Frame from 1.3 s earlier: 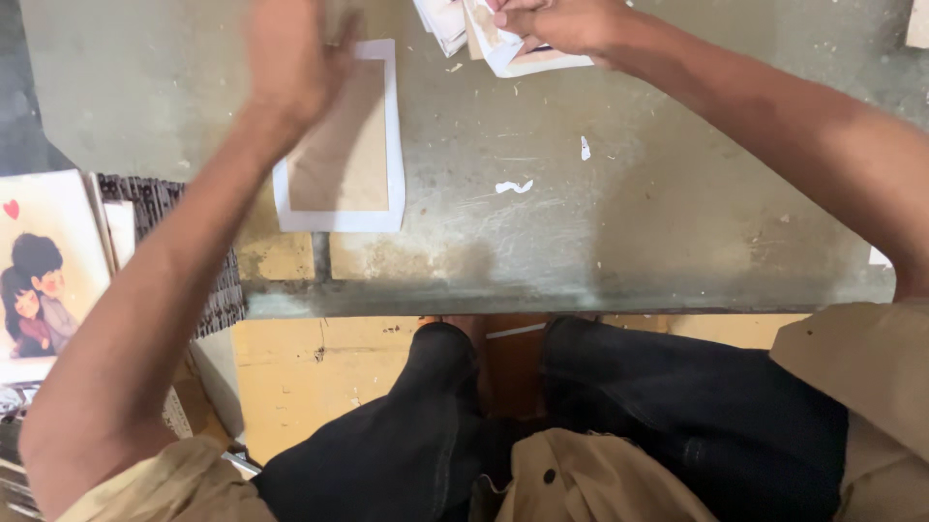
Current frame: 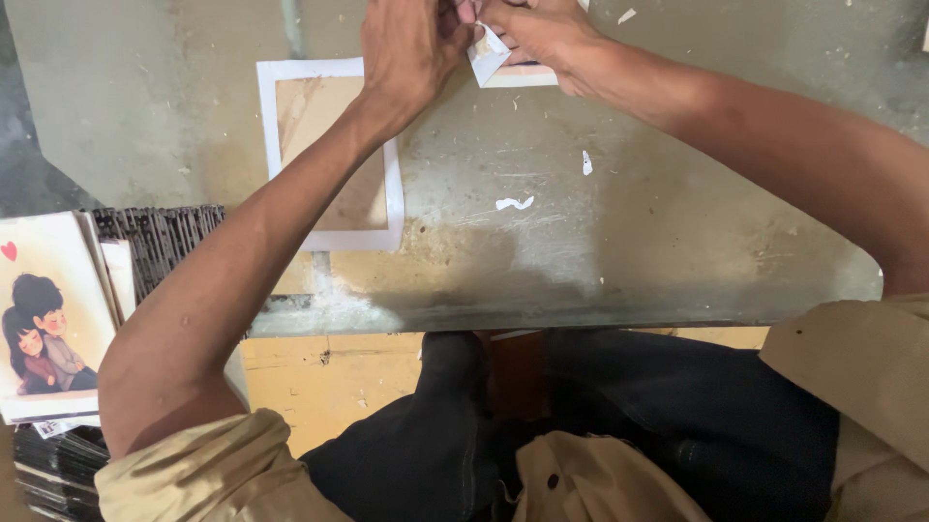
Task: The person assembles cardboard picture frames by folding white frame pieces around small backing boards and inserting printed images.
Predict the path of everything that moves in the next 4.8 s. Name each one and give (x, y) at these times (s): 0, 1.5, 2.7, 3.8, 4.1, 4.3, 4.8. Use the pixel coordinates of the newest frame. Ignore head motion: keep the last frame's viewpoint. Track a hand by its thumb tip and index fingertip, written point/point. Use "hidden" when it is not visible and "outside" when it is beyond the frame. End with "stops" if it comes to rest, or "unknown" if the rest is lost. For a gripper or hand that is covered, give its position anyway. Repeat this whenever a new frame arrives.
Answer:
left hand: (473, 29)/(454, 20) (466, 41)/(462, 23) (474, 40)/(468, 19) (475, 33)/(468, 16) (480, 24)/(473, 7) (478, 23)/(473, 12) (473, 26)/(480, 4)
right hand: (478, 14)/(478, 26) outside/(477, 25) (486, 9)/(482, 20) (489, 5)/(485, 17) (491, 4)/(483, 19) (492, 10)/(486, 20) (499, 5)/(485, 20)

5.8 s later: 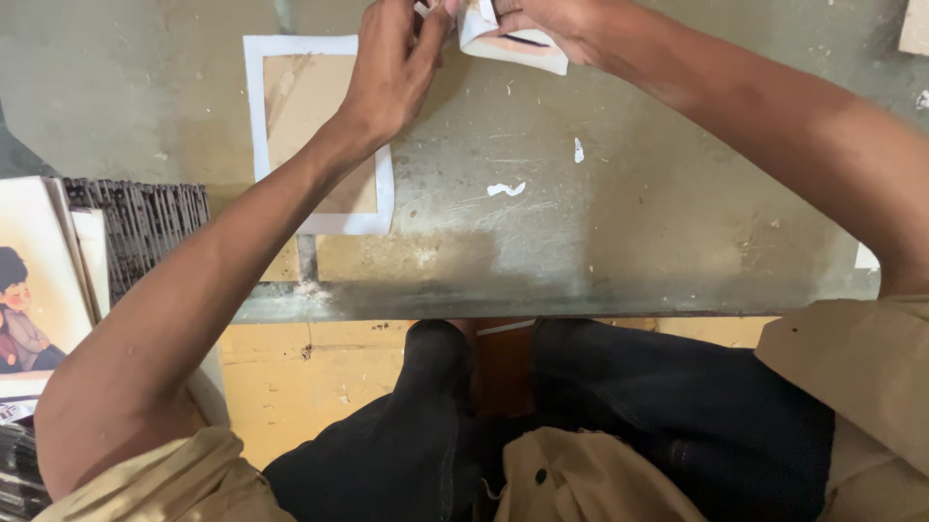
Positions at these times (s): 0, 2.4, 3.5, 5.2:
cardboard backing board with white paper border: (318, 135) (310, 162) (311, 164) (321, 172)
printed picture sheet with white backing: (515, 32) (488, 63) stops
left hand: (446, 2)/(439, 14) (319, 369)/(331, 350) (291, 112)/(283, 109) (293, 144)/(239, 127)
right hand: outside/(472, 23) (352, 160)/(352, 76) (371, 146)/(338, 120) (347, 145)/(349, 85)

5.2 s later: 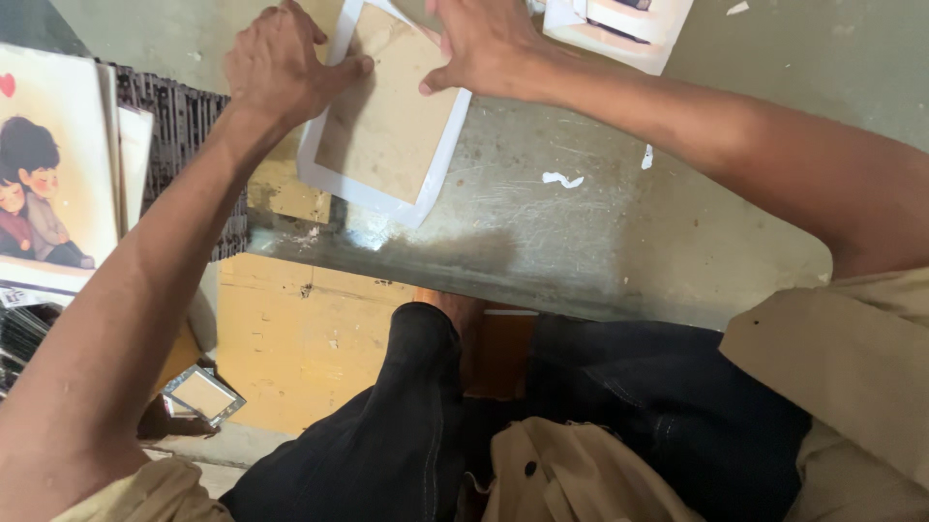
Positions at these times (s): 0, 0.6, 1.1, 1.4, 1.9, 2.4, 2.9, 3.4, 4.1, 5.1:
cardboard backing board with white paper border: (390, 107) (446, 150) (504, 233) (499, 235) (498, 243) (498, 242) (493, 242) (494, 240) (495, 249) (491, 248)
left hand: (361, 70)/(304, 38) (324, 84)/(342, 129) (405, 264)/(397, 271) (448, 289)/(418, 280) (488, 264)/(487, 215) (490, 263)/(490, 213) (485, 261)/(485, 212) stops
right hand: (424, 84)/(441, 17) (521, 138)/(516, 127) (579, 234)/(580, 245) (597, 248)/(630, 238) (552, 217)/(518, 200) (548, 229)/(512, 199) (561, 210)/(531, 204) (554, 204)/(537, 203) (540, 205)/(519, 203) (513, 206)/(497, 206)

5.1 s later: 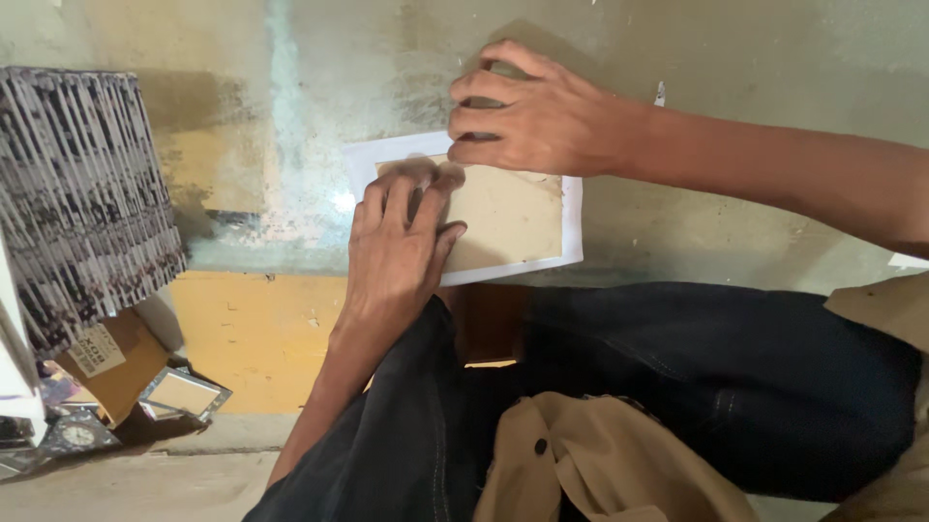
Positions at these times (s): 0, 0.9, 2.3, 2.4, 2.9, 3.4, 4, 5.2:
right hand: (488, 152)/(469, 153) (501, 145)/(472, 149) (508, 142)/(484, 145) (505, 145)/(483, 143) (514, 144)/(487, 143) (537, 146)/(507, 146) (571, 170)/(520, 164) (542, 137)/(518, 122)

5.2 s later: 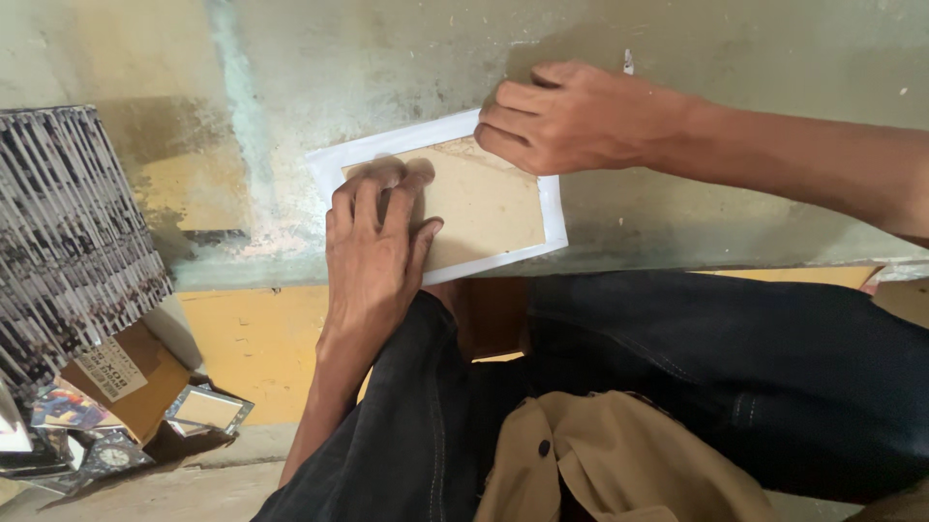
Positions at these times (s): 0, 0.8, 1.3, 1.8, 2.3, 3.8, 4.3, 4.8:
cardboard backing board with white paper border: (441, 200) (443, 198) (454, 190) (452, 191) (467, 186) (457, 183) (454, 185) (446, 188)
left hand: (434, 227)/(416, 174) (433, 227)/(422, 170) (475, 205)/(471, 151) (475, 204)/(469, 147) (485, 196)/(485, 144) (499, 164)/(493, 149) (505, 183)/(517, 156) (454, 178)/(461, 150)
right hand: (515, 127)/(487, 115) (618, 93)/(617, 72) (559, 145)/(528, 125) (585, 284)/(586, 288) (745, 289)/(753, 293) (490, 226)/(554, 97) (489, 227)/(545, 105) (487, 230)/(541, 110)

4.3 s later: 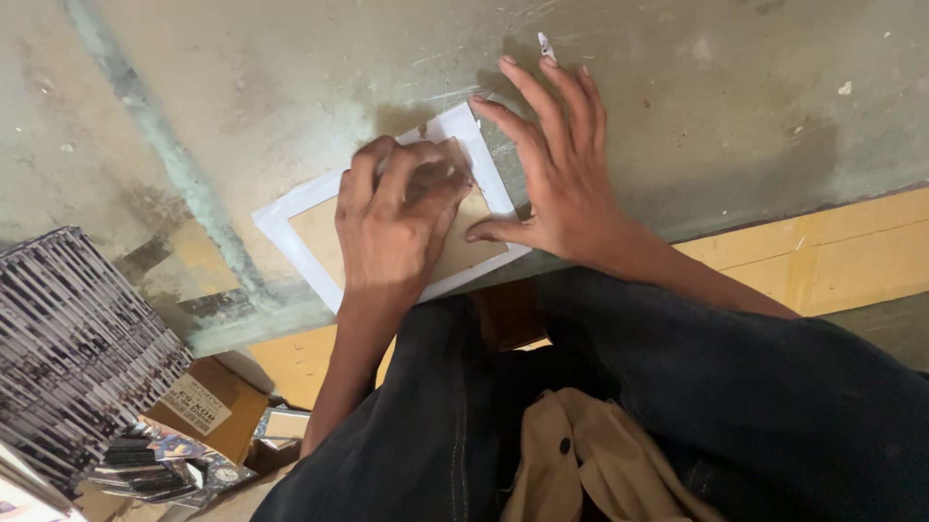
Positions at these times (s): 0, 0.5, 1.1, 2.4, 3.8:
left hand: (459, 194)/(462, 166) (398, 205)/(392, 180) (420, 218)/(428, 186) (428, 192)/(444, 155) (567, 227)/(563, 213)
right hand: (463, 236)/(481, 103) (463, 239)/(480, 109) (463, 238)/(481, 108) (465, 244)/(477, 116) (565, 231)/(552, 207)

